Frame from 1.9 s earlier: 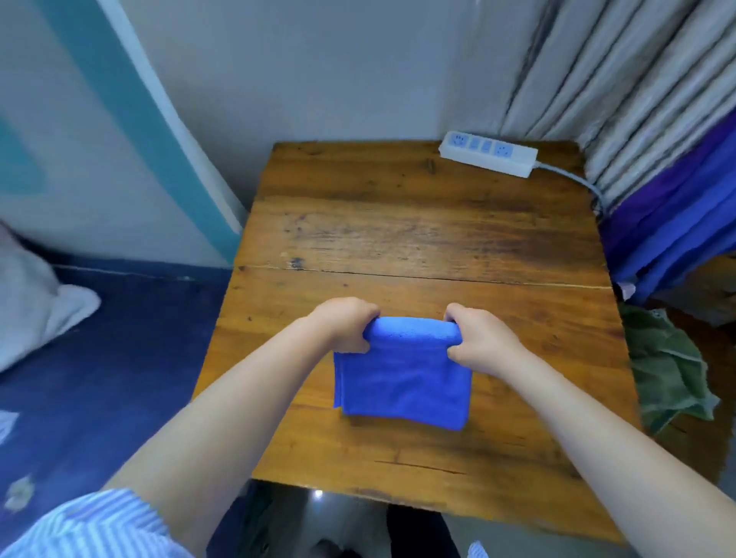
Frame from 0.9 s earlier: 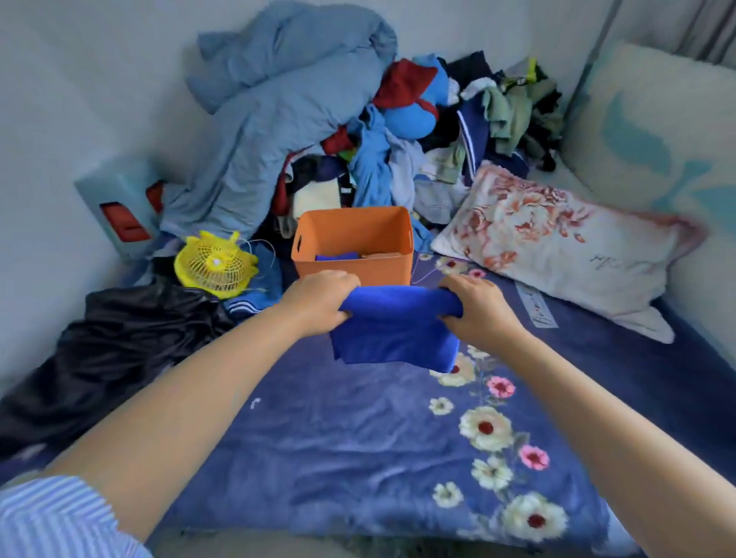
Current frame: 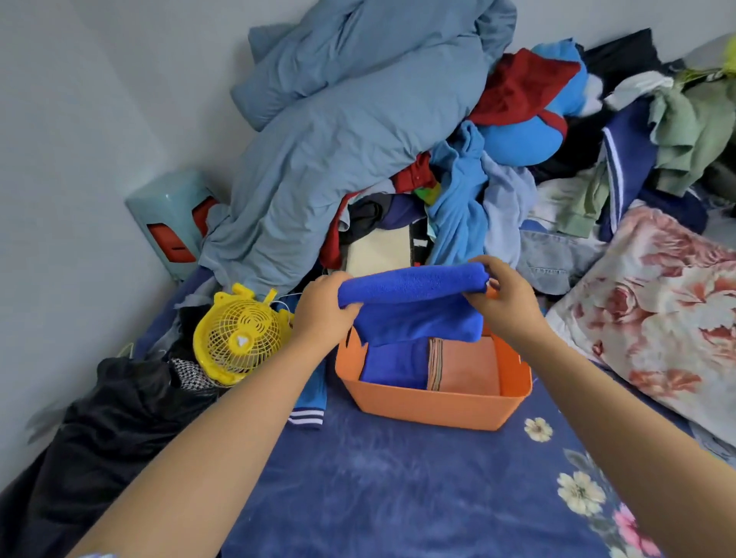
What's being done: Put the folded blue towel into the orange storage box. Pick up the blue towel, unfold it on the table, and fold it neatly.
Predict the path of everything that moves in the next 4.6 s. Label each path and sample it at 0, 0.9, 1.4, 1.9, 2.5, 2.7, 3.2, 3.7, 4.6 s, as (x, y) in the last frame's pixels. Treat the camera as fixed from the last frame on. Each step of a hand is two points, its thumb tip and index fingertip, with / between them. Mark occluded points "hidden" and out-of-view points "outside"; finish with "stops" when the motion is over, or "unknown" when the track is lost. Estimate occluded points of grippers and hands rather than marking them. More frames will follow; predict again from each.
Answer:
blue towel: (415, 304) (402, 348) (402, 351) (402, 351) (402, 351) (402, 351) (402, 351) hidden hidden
left hand: (353, 296)/(353, 284) (374, 327)/(363, 323) (395, 360)/(387, 342) (393, 338)/(391, 323) (400, 225)/(402, 211) (430, 204)/(437, 182) unknown
right hand: (470, 292)/(459, 269) (429, 337)/(434, 342) (416, 348)/(420, 332) (416, 342)/(423, 327) (472, 216)/(461, 201) (574, 184)/(554, 163) unknown

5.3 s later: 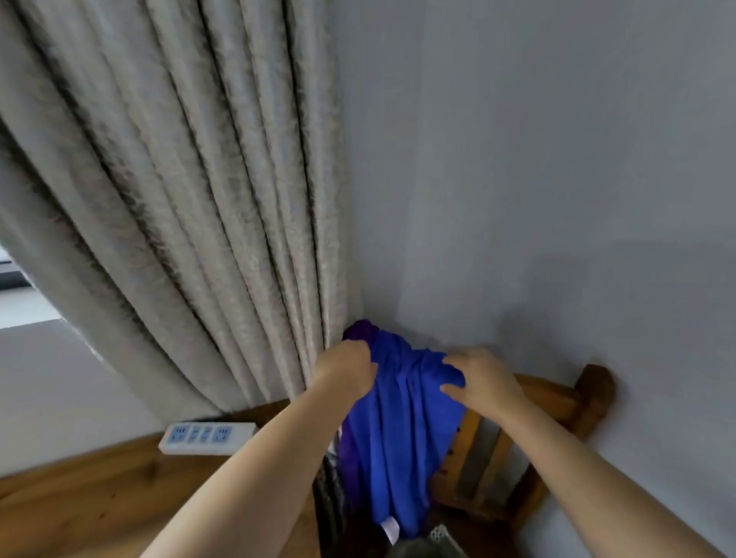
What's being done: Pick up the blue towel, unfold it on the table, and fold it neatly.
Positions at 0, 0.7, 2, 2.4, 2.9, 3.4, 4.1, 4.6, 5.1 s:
blue towel: (403, 420) (415, 422) outside outside outside outside outside outside outside
left hand: (375, 355)/(360, 356) (392, 358)/(383, 375) outside outside outside outside outside outside outside
right hand: (438, 379)/(440, 350) (461, 379)/(458, 373) outside outside outside outside outside outside outside

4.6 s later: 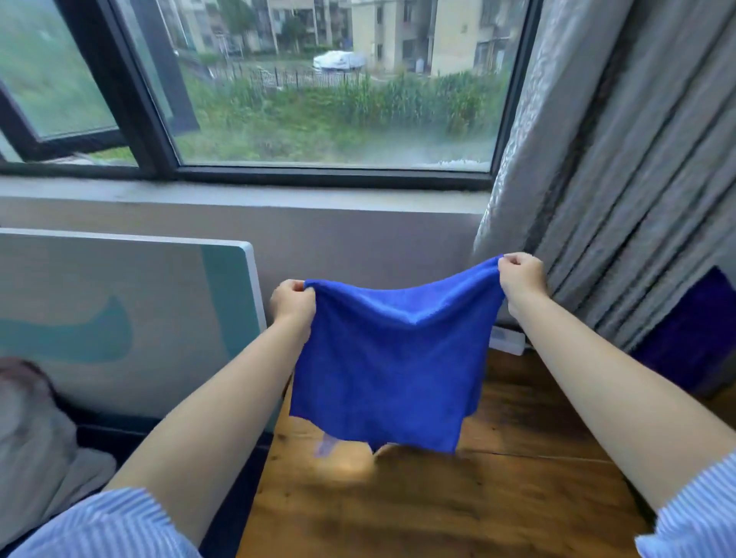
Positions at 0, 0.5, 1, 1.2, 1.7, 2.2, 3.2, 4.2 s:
blue towel: (393, 362) (403, 361) (401, 460) (407, 503) (418, 539) (418, 539) outside (411, 554)
left hand: (304, 292)/(312, 288) (313, 368)/(324, 357) (326, 533)/(325, 541) outside (350, 494)/(346, 506) (370, 418)/(372, 395) (306, 475)/(306, 482) (309, 454)/(308, 449)
right hand: (504, 264)/(491, 258) (465, 348)/(463, 353) (493, 524)/(467, 507) outside (473, 471)/(469, 473) (473, 425)/(465, 411) (453, 445)/(442, 452) (445, 434)/(445, 436)

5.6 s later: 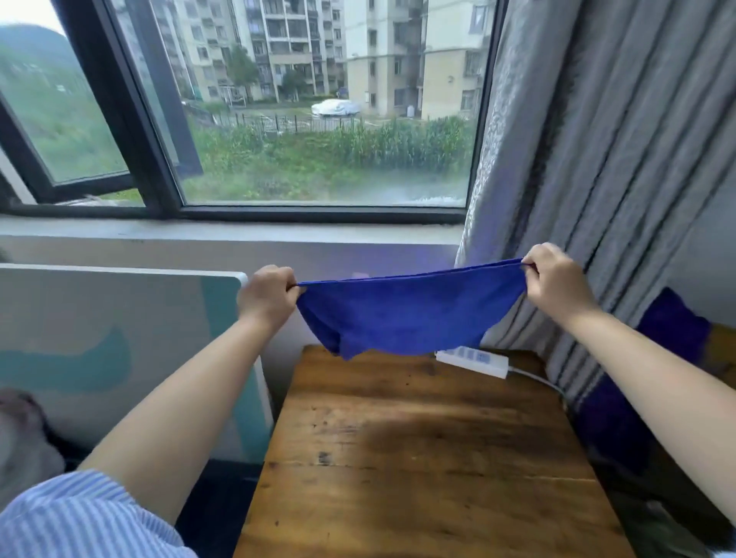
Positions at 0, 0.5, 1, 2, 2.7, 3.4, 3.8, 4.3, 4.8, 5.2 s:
blue towel: (412, 311) (406, 394) (396, 345) (384, 497) (391, 532) (391, 532) (398, 531) (389, 530) stops
left hand: (295, 280)/(289, 286) (303, 287)/(291, 287) (280, 278)/(290, 281) outside outside (303, 444)/(307, 444) (327, 442)/(330, 447) (298, 435)/(295, 431) (311, 431)/(315, 425) (312, 427)/(308, 427)
right hand: (532, 266)/(528, 269) (528, 294)/(525, 297) (503, 273)/(488, 272) outside outside (438, 439)/(435, 437) (438, 440)/(436, 444) (438, 437)/(434, 440) (446, 424)/(439, 416) (445, 423)/(439, 418)

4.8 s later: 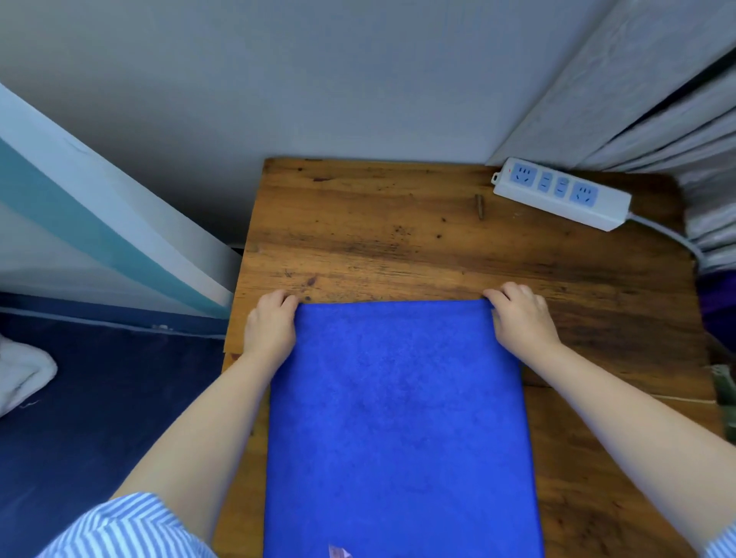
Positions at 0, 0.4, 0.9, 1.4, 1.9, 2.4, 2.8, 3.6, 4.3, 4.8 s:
blue towel: (399, 431) (398, 430) (402, 472) (401, 535) (400, 531) (399, 516) (401, 512) (401, 512) (401, 512) (429, 526)
left hand: (287, 309)/(294, 295) (289, 302)/(284, 297) (258, 364)/(255, 359) (234, 527)/(225, 526) outside outside (352, 477)/(340, 435) (343, 528)/(322, 476) (364, 533)/(363, 490) (508, 458)/(532, 424)
right hand: (499, 306)/(487, 289) (497, 304)/(487, 290) (531, 346)/(519, 344) outside/(573, 557) outside outside (371, 486)/(374, 439) (469, 547)/(492, 495) outside/(555, 553) outside

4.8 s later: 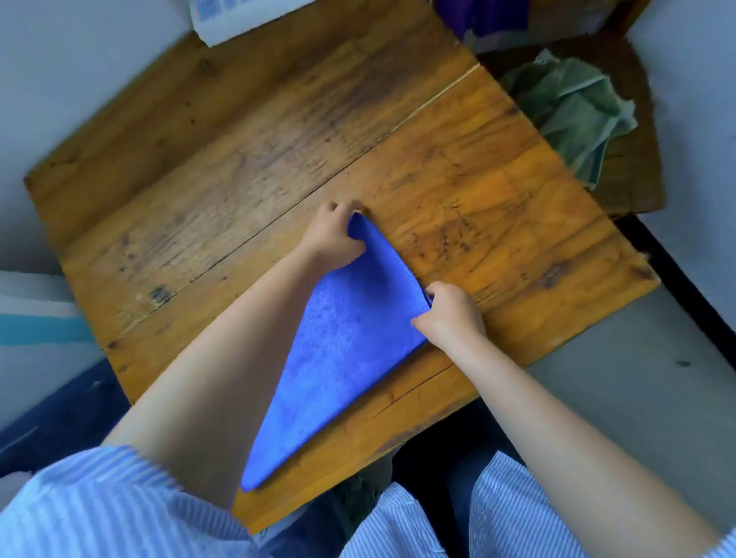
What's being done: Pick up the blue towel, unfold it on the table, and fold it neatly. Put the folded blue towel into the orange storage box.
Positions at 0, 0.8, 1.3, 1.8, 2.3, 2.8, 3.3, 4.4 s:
blue towel: (333, 339) (381, 270) (374, 314) (383, 315) (382, 322) (382, 322) (379, 329) outside
left hand: (351, 242)/(361, 204) (295, 178)/(300, 164) (277, 361)/(284, 358) (317, 372)/(318, 362) (322, 312)/(331, 282) (352, 296)/(333, 256) (321, 348)/(306, 332) outside
right hand: (422, 316)/(421, 305) (445, 155)/(437, 147) (478, 372)/(446, 367) (475, 387)/(455, 388) (448, 348)/(434, 337) (416, 281)/(427, 240) (337, 269)/(327, 238) outside

